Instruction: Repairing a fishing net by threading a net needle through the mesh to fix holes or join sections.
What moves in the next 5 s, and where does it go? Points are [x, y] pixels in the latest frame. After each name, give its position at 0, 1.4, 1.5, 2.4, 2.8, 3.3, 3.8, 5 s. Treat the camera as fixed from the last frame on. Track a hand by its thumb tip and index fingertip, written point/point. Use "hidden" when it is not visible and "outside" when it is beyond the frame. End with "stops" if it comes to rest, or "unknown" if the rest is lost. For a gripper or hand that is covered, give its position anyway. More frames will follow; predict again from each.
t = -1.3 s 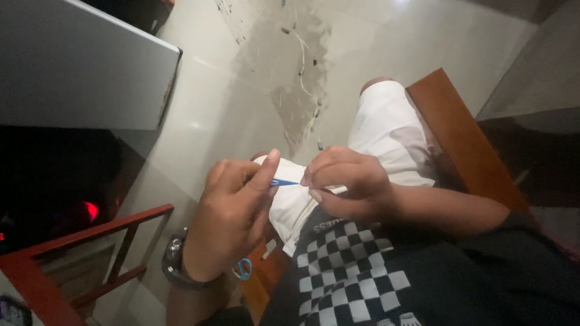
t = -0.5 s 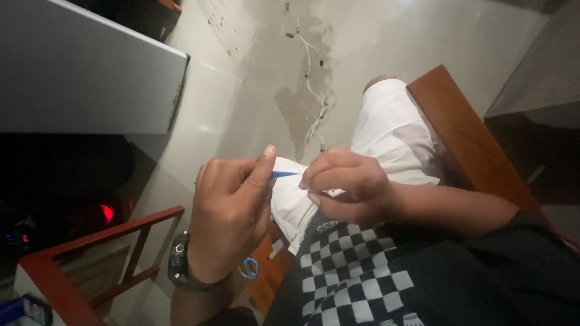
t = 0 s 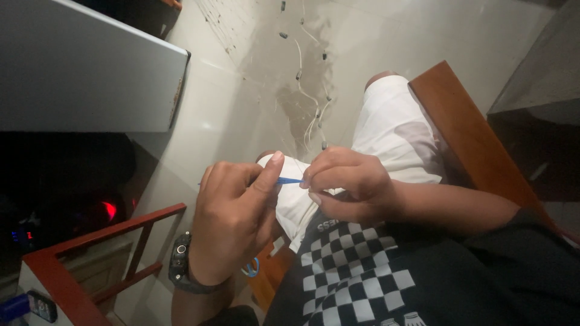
blue net needle: [282, 180] [292, 203] [277, 214] [285, 248] [293, 254] [297, 247] [292, 228] [297, 250]
clear fishing net with sinkers: [310, 91] [291, 91] [293, 91] [289, 96] [285, 97] [290, 95] [284, 98] [279, 102]
left hand: [274, 186]/[279, 155] [316, 212]/[292, 210] [294, 241]/[271, 231] [295, 198]/[297, 185] [307, 210]/[307, 200] [306, 199]/[304, 197] [292, 191]/[286, 183] [300, 207]/[300, 199]
right hand: [312, 196]/[309, 193] [316, 187]/[312, 188] [317, 182]/[311, 183] [328, 184]/[322, 187] [324, 191]/[320, 193] [326, 192]/[325, 193] [343, 189]/[341, 190] [352, 175]/[352, 175]

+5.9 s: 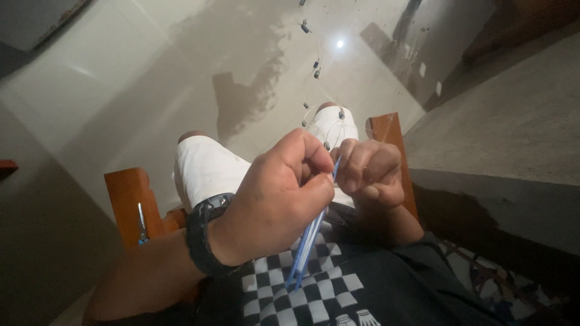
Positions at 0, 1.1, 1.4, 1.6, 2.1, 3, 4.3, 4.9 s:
blue net needle: [314, 226] [340, 266] [303, 303] [311, 283] [325, 250] [327, 242] [328, 173] [323, 188]
left hand: [324, 179]/[328, 174] [330, 271]/[336, 245] [335, 249]/[335, 233] [328, 222]/[328, 212] [338, 206]/[335, 201] [337, 192]/[336, 184] [329, 188]/[325, 180] [323, 204]/[324, 200]
right hand: [367, 191]/[368, 192] [356, 179]/[355, 179] [356, 178]/[354, 179] [357, 178]/[353, 178] [355, 175]/[352, 174] [349, 179]/[345, 176] [341, 177]/[337, 174] [341, 177]/[339, 174]

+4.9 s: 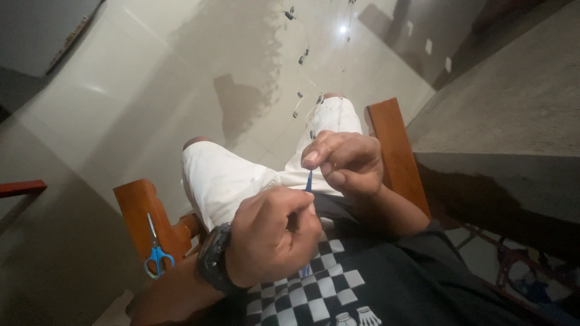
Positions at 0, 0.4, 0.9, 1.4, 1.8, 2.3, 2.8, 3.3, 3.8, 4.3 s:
blue net needle: [308, 188] [318, 179] [297, 187] [268, 207] [266, 223] [283, 235] [258, 225] [358, 219] [355, 213] [359, 217]
clear fishing net with sinkers: [307, 77] [305, 76] [304, 76] [303, 77] [301, 78] [300, 79] [304, 78] [277, 84] [280, 80] [286, 78]
left hand: [310, 205]/[309, 201] [316, 196]/[308, 182] [288, 205]/[288, 197] [281, 197]/[278, 163] [226, 259]/[232, 235] [276, 235]/[261, 241] [280, 225]/[281, 221] [342, 207]/[339, 215] [341, 203]/[336, 213] [351, 207]/[346, 212]
right hand: [329, 175]/[326, 173] [330, 177]/[323, 174] [324, 174]/[320, 172] [323, 172]/[319, 169] [318, 174]/[313, 171] [312, 167]/[307, 163] [319, 173]/[307, 164] [340, 174]/[326, 166] [344, 173]/[333, 162] [344, 173]/[333, 153]

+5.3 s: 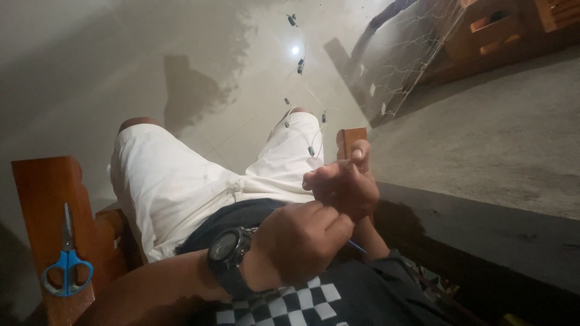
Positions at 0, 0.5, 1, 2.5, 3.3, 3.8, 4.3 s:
blue net needle: [353, 245] [353, 248] [353, 251] [319, 218] [317, 216] [286, 221] [266, 235]
clear fishing net with sinkers: [311, 91] [320, 92] [315, 92] [337, 89] [336, 91] [337, 89] [341, 94]
left hand: [347, 226]/[333, 238] [342, 227]/[332, 241] [349, 233]/[335, 241] [316, 205]/[319, 212] [319, 210]/[321, 212] [301, 227]/[304, 210] [289, 237]/[293, 231]
right hand: [352, 172]/[355, 162] [354, 179]/[364, 160] [354, 170]/[355, 173] [381, 183]/[382, 184] [377, 192]/[373, 185] [364, 178]/[366, 173] [364, 175]/[362, 173]

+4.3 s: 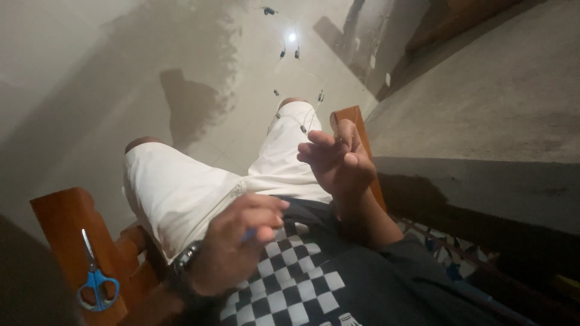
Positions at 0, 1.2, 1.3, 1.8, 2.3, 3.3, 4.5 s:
blue net needle: [248, 235] [208, 139] [208, 136] [179, 152] [206, 186] hidden [229, 156]
clear fishing net with sinkers: [305, 77] [321, 77] [321, 81] [312, 77] [274, 95] [252, 93] [251, 108]
left hand: [270, 233]/[278, 226] [194, 131]/[204, 113] [203, 133]/[211, 117] [156, 132]/[185, 144] [187, 160]/[221, 147] [223, 175]/[243, 157] [231, 157]/[244, 140]
right hand: [346, 157]/[345, 154] [362, 149]/[368, 149] [360, 145]/[366, 147] [352, 142]/[359, 142] [304, 136]/[318, 137] [279, 128]/[294, 125] [268, 158]/[282, 149]

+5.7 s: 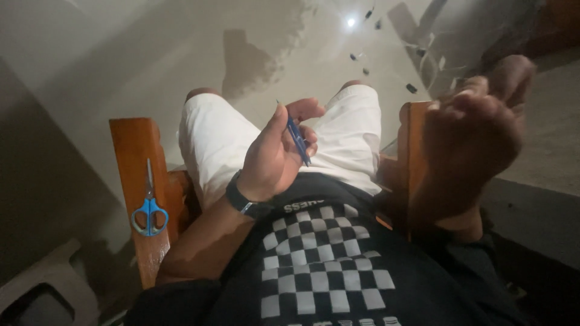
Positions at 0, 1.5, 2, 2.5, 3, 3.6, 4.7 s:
blue net needle: [295, 135] [287, 142] [294, 164] [308, 163] [323, 172] [274, 142] [130, 125]
clear fishing net with sinkers: [399, 54] [396, 53] [396, 53] [399, 56] [391, 60] [388, 40] [452, 27]
left hand: [279, 107]/[314, 104] [286, 112]/[300, 118] [303, 124]/[320, 124] [304, 129]/[335, 128] [326, 137]/[351, 139] [245, 108]/[273, 103] [119, 111]/[112, 105]
right hand: [455, 90]/[452, 119] [456, 110]/[475, 107] [439, 107]/[463, 103] [445, 101]/[468, 97] [424, 82]/[450, 72] [434, 69]/[453, 49] [487, 127]/[479, 127]

